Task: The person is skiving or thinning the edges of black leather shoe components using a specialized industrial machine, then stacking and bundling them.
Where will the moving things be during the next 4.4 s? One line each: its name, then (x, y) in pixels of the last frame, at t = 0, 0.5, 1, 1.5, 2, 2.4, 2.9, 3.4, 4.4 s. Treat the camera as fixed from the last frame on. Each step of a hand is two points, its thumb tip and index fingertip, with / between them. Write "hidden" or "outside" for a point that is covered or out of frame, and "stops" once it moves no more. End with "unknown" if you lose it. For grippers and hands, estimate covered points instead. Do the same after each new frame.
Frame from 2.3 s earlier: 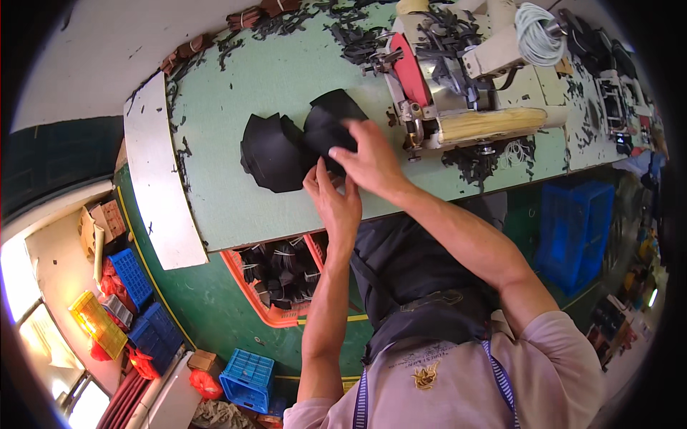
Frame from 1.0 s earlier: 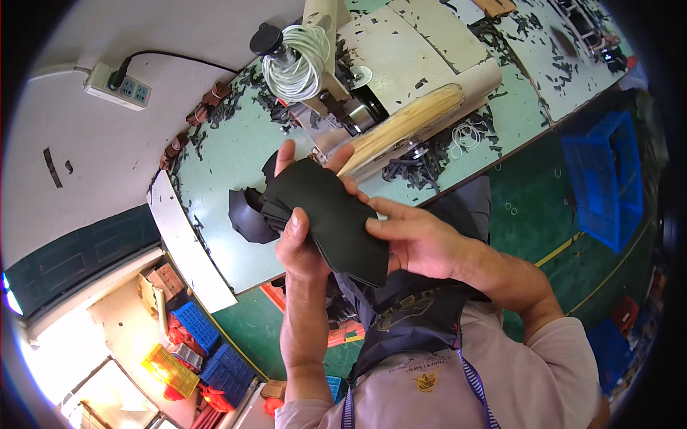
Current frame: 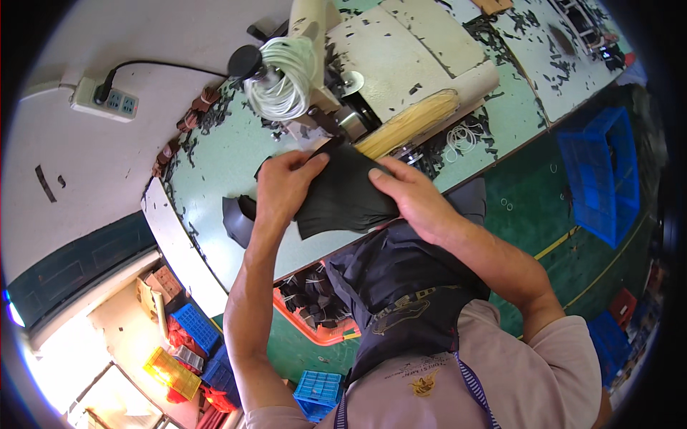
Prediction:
stack of black leather pieces: (343, 193) (352, 177) (352, 180) (360, 173) (358, 171) (360, 171) (365, 165) (369, 166) (397, 155)
left hand: (324, 159)/(317, 166) (322, 153)/(322, 154) (320, 159)/(316, 157) (331, 147)/(320, 153) (324, 151)/(323, 155) (326, 156)/(319, 152) (325, 148)/(320, 147) (325, 154)/(322, 153) (337, 170)/(332, 158)
right hand: (373, 172)/(361, 172) (379, 177)/(373, 164) (377, 181)/(372, 166) (381, 176)/(375, 164) (386, 173)/(379, 160) (390, 175)/(383, 162) (396, 170)/(389, 154) (397, 176)/(388, 158) (403, 185)/(396, 160)

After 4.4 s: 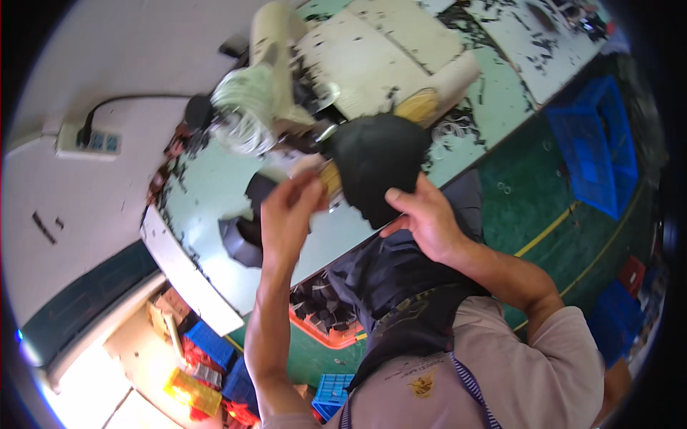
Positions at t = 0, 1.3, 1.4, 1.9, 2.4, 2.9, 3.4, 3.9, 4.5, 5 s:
stack of black leather pieces: (380, 163) (317, 221) (315, 218) (331, 198) (339, 188) (342, 192) (340, 197) (346, 190) stops
left hand: (321, 187)/(315, 174) (308, 179)/(301, 177) (309, 171)/(302, 168) (309, 169)/(303, 170) (307, 169)/(307, 166) (305, 162)/(299, 161) (306, 171)/(299, 167) (306, 172)/(302, 165) (306, 179)/(302, 167) (306, 173)/(299, 166)
right hand: (389, 194)/(380, 168) (328, 221)/(311, 225) (329, 211)/(312, 215) (342, 199)/(324, 203) (352, 187)/(338, 183) (351, 199)/(347, 179) (350, 209)/(348, 183) (357, 197)/(354, 173) (359, 201)/(354, 177) (360, 206)/(351, 184)

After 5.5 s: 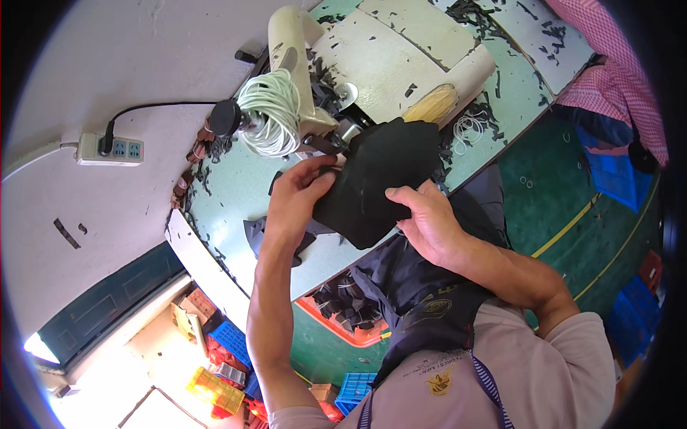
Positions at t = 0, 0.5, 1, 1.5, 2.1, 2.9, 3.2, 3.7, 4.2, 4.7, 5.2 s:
stack of black leather pieces: (377, 179) (373, 181) (367, 183) (420, 307) (421, 329) (332, 196) (332, 200) (326, 203) (322, 205) (334, 197) (347, 183)
left hand: (332, 170)/(328, 163) (326, 168)/(322, 167) (322, 164)/(319, 168) (403, 297)/(400, 260) (410, 321)/(409, 294) (333, 173)/(333, 176) (330, 181)/(330, 181) (329, 179)/(328, 176) (326, 180)/(324, 178) (332, 174)/(329, 165) (332, 170)/(331, 157)
right hand: (391, 193)/(384, 174) (388, 207)/(385, 183) (377, 207)/(372, 182) (429, 309)/(405, 295) (426, 327)/(410, 303) (392, 138)/(376, 114) (408, 138)/(388, 124) (406, 131)/(388, 123) (413, 130)/(389, 126) (415, 133)/(392, 125) (397, 135)/(375, 128)

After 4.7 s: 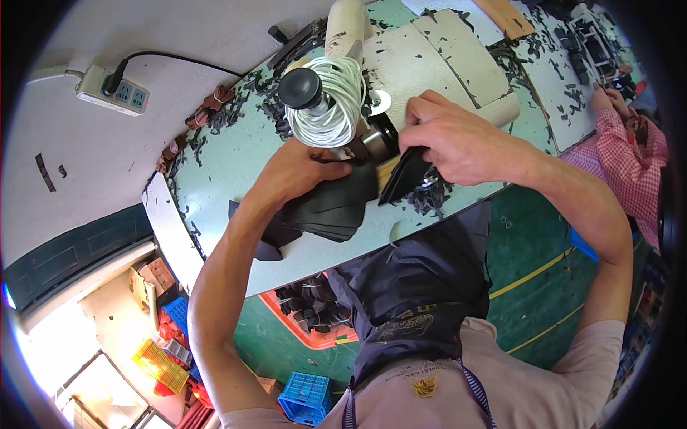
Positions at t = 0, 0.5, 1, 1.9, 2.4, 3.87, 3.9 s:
stack of black leather pieces: (338, 199) (355, 189) (353, 188) (367, 180) (380, 175) (539, 134) (536, 134)
left hand: (341, 177)/(338, 167) (343, 173)/(343, 160) (340, 182)/(339, 171) (340, 179)/(333, 171) (342, 178)/(334, 173) (296, 197)/(270, 204) (298, 197)/(272, 201)
right hand: (432, 157)/(412, 144) (416, 155)/(397, 144) (419, 159)/(400, 145) (426, 159)/(402, 144) (438, 161)/(410, 144) (547, 138)/(546, 124) (540, 135)/(541, 125)

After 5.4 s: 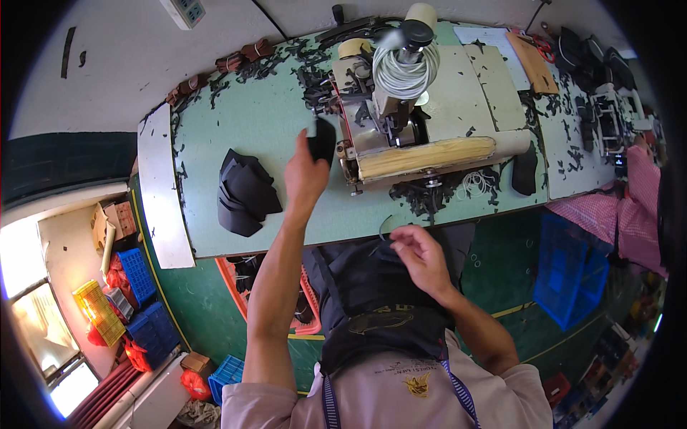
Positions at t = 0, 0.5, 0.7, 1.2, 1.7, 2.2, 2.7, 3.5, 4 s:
stack of black leather pieces: (321, 142) (341, 228) (346, 239) (372, 203) (369, 187) (385, 174) (399, 173) (395, 174) (411, 171)
left hand: (319, 167)/(303, 131) (326, 241)/(304, 164) (333, 224)/(329, 156) (360, 193)/(363, 147) (362, 152)/(348, 155) (370, 145)/(360, 141) (372, 150)/(370, 145) (370, 144)/(356, 141) (375, 145)/(369, 145)
right hand: (398, 245)/(395, 233) (365, 243)/(350, 212) (381, 257)/(355, 224) (384, 218)/(378, 196) (396, 188)/(385, 180) (413, 186)/(405, 168) (418, 187)/(415, 168) (422, 187)/(418, 169) (429, 187)/(427, 168)

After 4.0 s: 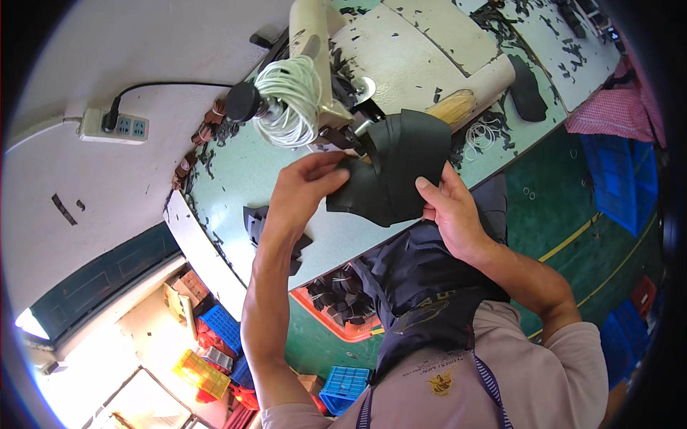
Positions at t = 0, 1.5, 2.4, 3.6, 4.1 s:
stack of black leather pieces: (395, 169) (371, 292) (364, 193) (376, 183) (379, 189)
left hand: (345, 165)/(344, 162) (359, 292)/(355, 270) (341, 169)/(341, 160) (342, 166)/(344, 162) (342, 170)/(334, 162)
right hand: (418, 179)/(412, 156) (390, 303)/(380, 276) (377, 191)/(360, 194) (391, 191)/(385, 169) (392, 196)/(386, 173)

